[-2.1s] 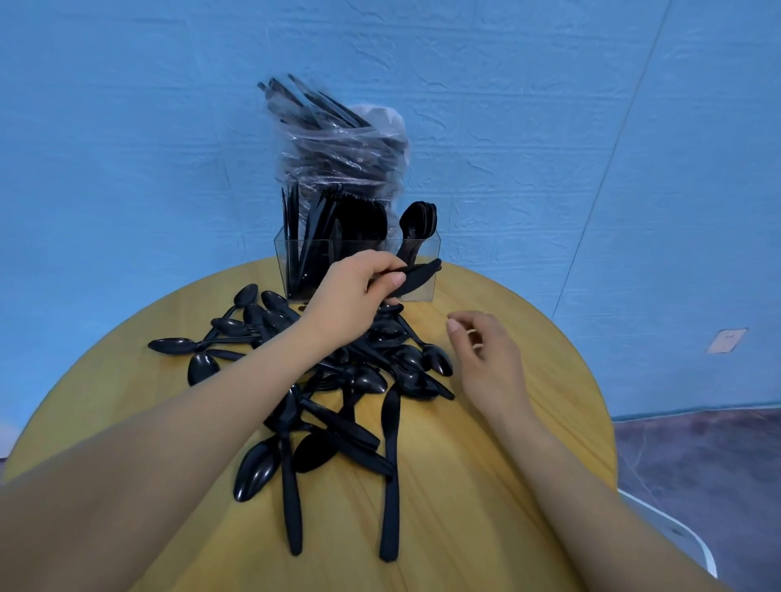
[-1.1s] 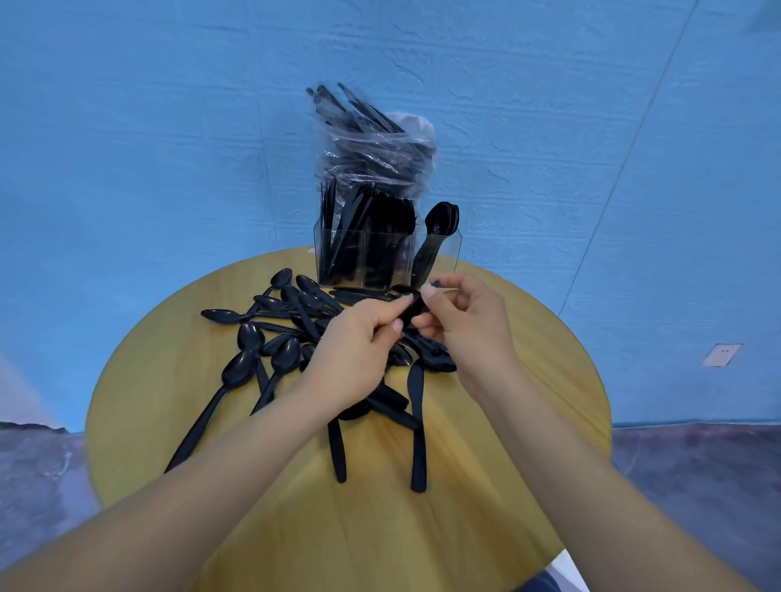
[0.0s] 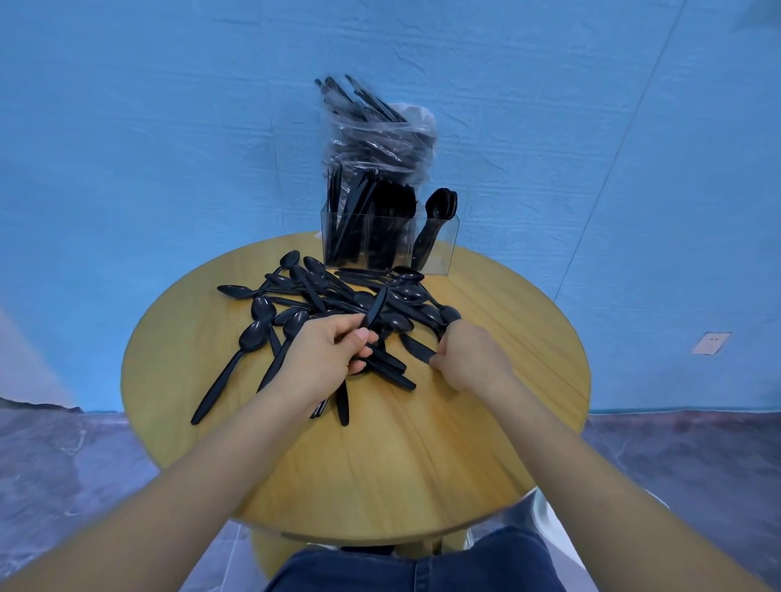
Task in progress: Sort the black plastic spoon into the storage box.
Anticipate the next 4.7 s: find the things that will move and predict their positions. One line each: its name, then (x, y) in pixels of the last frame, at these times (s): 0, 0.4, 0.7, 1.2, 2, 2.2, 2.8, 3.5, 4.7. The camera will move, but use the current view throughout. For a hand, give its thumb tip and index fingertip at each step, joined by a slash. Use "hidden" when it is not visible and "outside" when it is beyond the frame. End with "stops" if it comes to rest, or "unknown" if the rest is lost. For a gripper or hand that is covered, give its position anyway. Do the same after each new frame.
bunch of black plastic knives: (360, 336) (367, 325) (366, 324) (352, 338) (301, 342) (302, 340) (311, 341) stops
black plastic knife: (430, 358) (427, 346) (387, 325) (355, 331) hidden hidden hidden hidden hidden
black plastic knife: hidden hidden hidden hidden hidden (377, 332) (377, 332) (377, 332) (443, 339)
left hand: (360, 329)/(364, 309) (365, 319)/(371, 302) (367, 308)/(393, 299) (352, 308)/(383, 302) (299, 313)/(322, 306) (296, 313)/(322, 309) (305, 315)/(324, 332) stops
right hand: (435, 353)/(445, 358) (413, 312)/(418, 310) (389, 296)/(385, 300) (362, 305)/(351, 313) (371, 357)/(371, 330) (397, 347)/(393, 329) (460, 303)/(460, 292) (391, 350)/(391, 341) (481, 331)/(458, 336)

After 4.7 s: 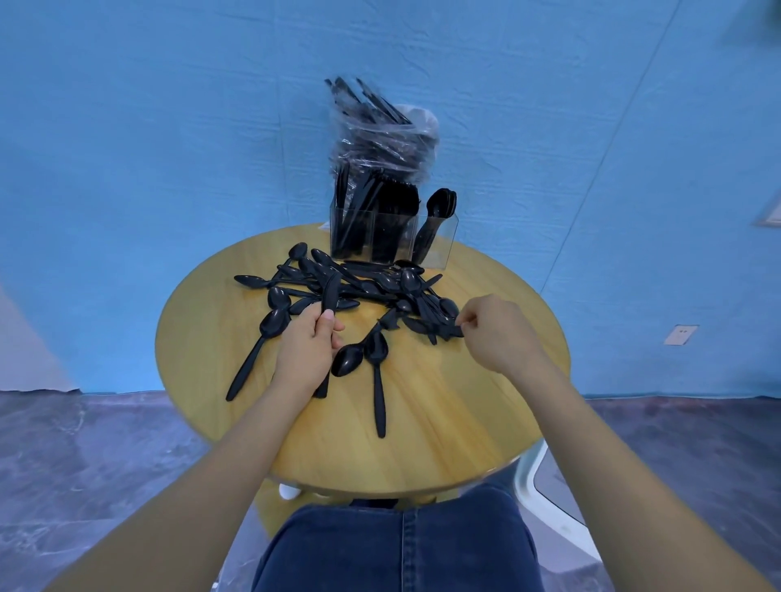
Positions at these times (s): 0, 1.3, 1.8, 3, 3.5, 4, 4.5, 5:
bunch of black plastic knives: (327, 330) (294, 294) (252, 312) (280, 303) stops
black plastic knife: hidden hidden hidden (359, 304) (361, 298) (363, 292) (360, 254) (298, 302)
black plastic spoon: hidden hidden (297, 345) (304, 373) stops
left hand: (325, 307)/(341, 324) (286, 270)/(304, 271) (247, 288)/(266, 288) (273, 280)/(293, 285) (274, 280)/(293, 285) (275, 280)/(294, 285) (276, 280)/(294, 287) (281, 279)/(298, 286)
right hand: (479, 323)/(458, 326) (328, 301)/(308, 290) (306, 321)/(298, 327) (385, 295)/(379, 285) (351, 296)/(345, 270) (350, 286)/(353, 282) (357, 209)/(359, 211) (291, 248)/(299, 258)

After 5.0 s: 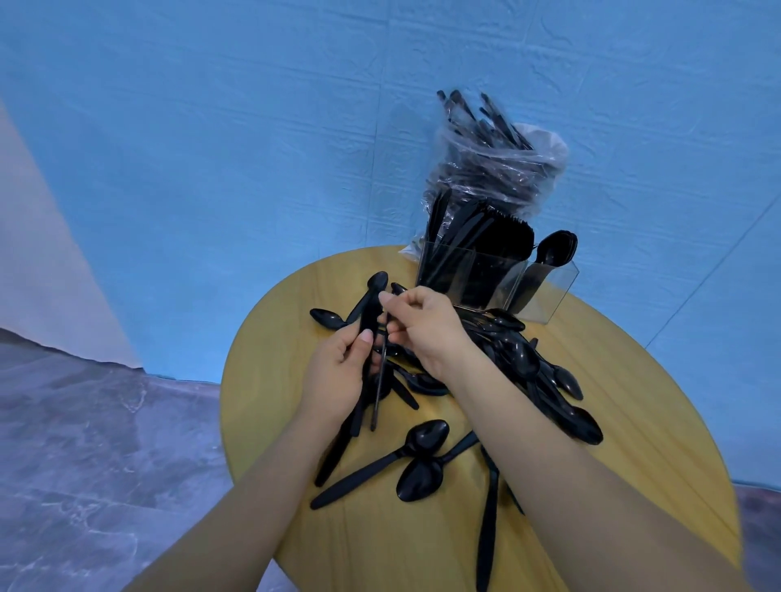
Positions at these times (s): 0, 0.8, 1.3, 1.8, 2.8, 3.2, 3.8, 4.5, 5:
bunch of black plastic knives: (365, 356) (349, 350) (358, 351) (360, 351) (363, 358) (370, 353) (463, 291) (491, 210) (472, 236)
left hand: (366, 329)/(383, 340) (344, 325)/(365, 330) (354, 326)/(373, 332) (355, 325)/(372, 330) (361, 327)/(378, 335) (366, 322)/(383, 329) (462, 265)/(480, 287) (424, 256)/(436, 234) (429, 268)/(431, 237)
right hand: (381, 294)/(389, 307) (438, 311)/(436, 297) (424, 348)/(420, 331) (443, 335)/(446, 319) (475, 379)/(464, 359) (498, 347)/(483, 338) (485, 240)/(482, 250) (516, 176)/(516, 177) (486, 225)/(485, 216)

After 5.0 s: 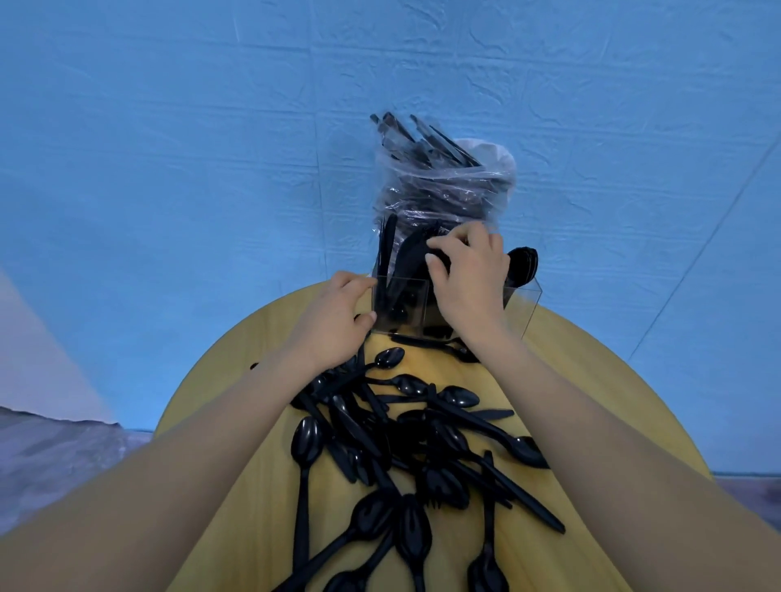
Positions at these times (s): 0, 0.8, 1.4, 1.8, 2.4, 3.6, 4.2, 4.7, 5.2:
black plastic spoon: (304, 491) (304, 491) (353, 486) (318, 468) (349, 468) hidden hidden hidden hidden
black plastic spoon: (416, 568) (416, 568) (416, 568) (416, 568) outside (440, 546) (483, 540) (470, 553) (530, 543)
black plastic spoon: (370, 566) (370, 566) (370, 566) (370, 566) (370, 566) (410, 577) (444, 502) (409, 504) (436, 513)
black plastic spoon: (488, 537) (488, 537) (482, 523) (467, 486) (469, 517) hidden hidden hidden hidden
bunch of black plastic spoons: hidden hidden hidden hidden hidden (282, 525) (284, 509) (381, 516) (397, 523)
left hand: (375, 306)/(377, 272) (360, 536)/(320, 456) (370, 492)/(347, 491) (314, 468)/(307, 458) (351, 491)/(354, 452) (301, 479)/(310, 497) (301, 473)/(323, 461) (405, 480)/(434, 478) (413, 470)/(439, 474)
right hand: (431, 254)/(431, 244) (522, 542)/(462, 487) (478, 546)/(459, 544) (459, 485)/(459, 496) (444, 534)/(469, 524) outside/(393, 557) (391, 500)/(380, 497) (418, 472)/(422, 480) (456, 448)/(472, 450)

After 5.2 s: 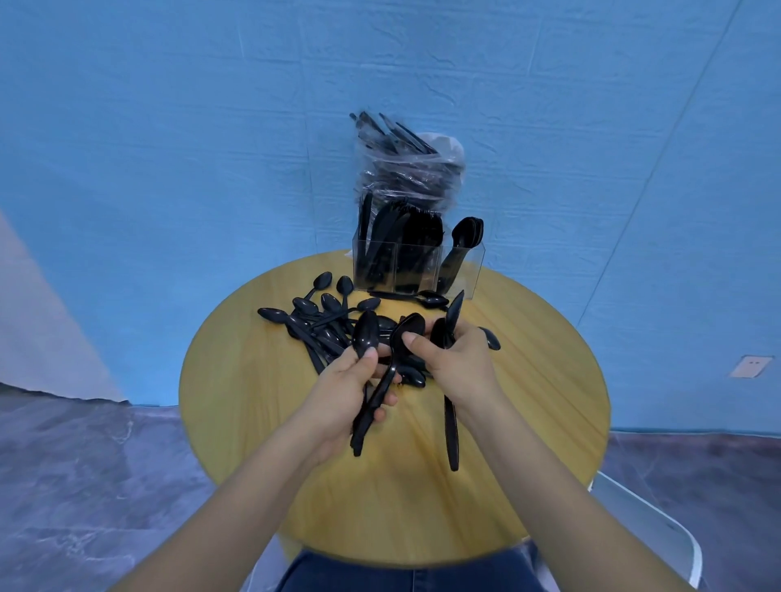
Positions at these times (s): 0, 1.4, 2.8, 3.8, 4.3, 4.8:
black plastic spoon: (449, 385) (429, 393) hidden hidden hidden hidden
bunch of black plastic spoons: (365, 381) (412, 399) (399, 387) (379, 382) (380, 356) (411, 381)
black plastic spoon: hidden hidden hidden (474, 341) (435, 370) (415, 379)
left hand: (376, 347)/(394, 351) (424, 378)/(442, 372) (404, 366)/(417, 374) (382, 362)/(394, 384) (385, 335)/(398, 341) (417, 358)/(439, 348)
right hand: (404, 331)/(414, 331) (409, 313)/(414, 347) (405, 342)/(404, 347) (506, 354)/(500, 340) (464, 341)/(472, 329) (435, 332)/(435, 306)

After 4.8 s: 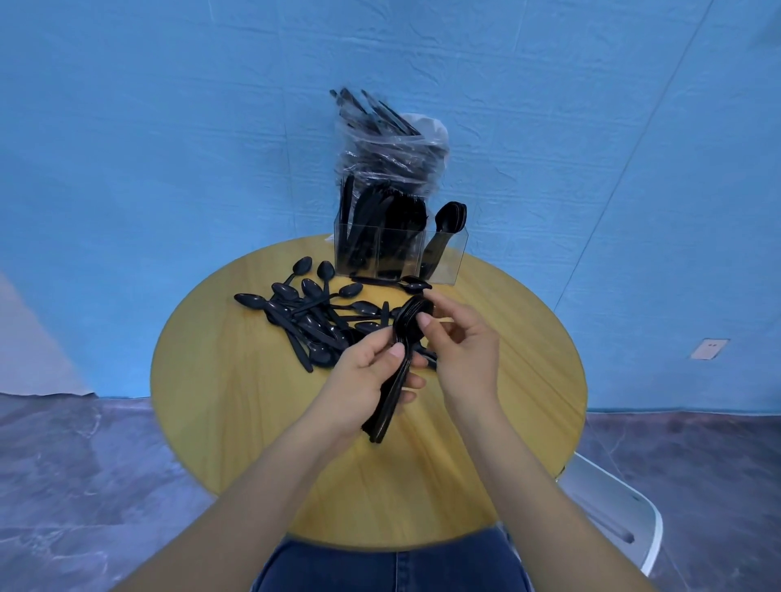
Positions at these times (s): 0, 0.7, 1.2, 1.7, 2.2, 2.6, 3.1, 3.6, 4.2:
bunch of black plastic spoons: (397, 366) (400, 360) (354, 358) (349, 363) (351, 358) (349, 331) (366, 316) (389, 325) (388, 314)
black plastic spoon: hidden hidden (430, 355) (441, 347) (463, 321) (430, 322) (412, 331) (402, 313) hidden
black plastic spoon: hidden hidden (406, 355) (407, 347) (422, 306) (385, 307) (375, 320) hidden hidden
left hand: (403, 343)/(424, 332) (407, 355)/(426, 334) (355, 344)/(371, 351) (349, 346)/(366, 356) (350, 339)/(368, 346) (345, 313)/(348, 299) (360, 300)/(359, 284) (383, 306)/(382, 276) (382, 297)/(362, 254)
right hand: (420, 317)/(421, 290) (417, 325)/(416, 310) (435, 359)/(436, 343) (445, 353)/(444, 356) (459, 328)/(457, 338) (420, 332)/(424, 338) (390, 357)/(393, 360) (417, 309)/(409, 320) (411, 303)/(404, 315)

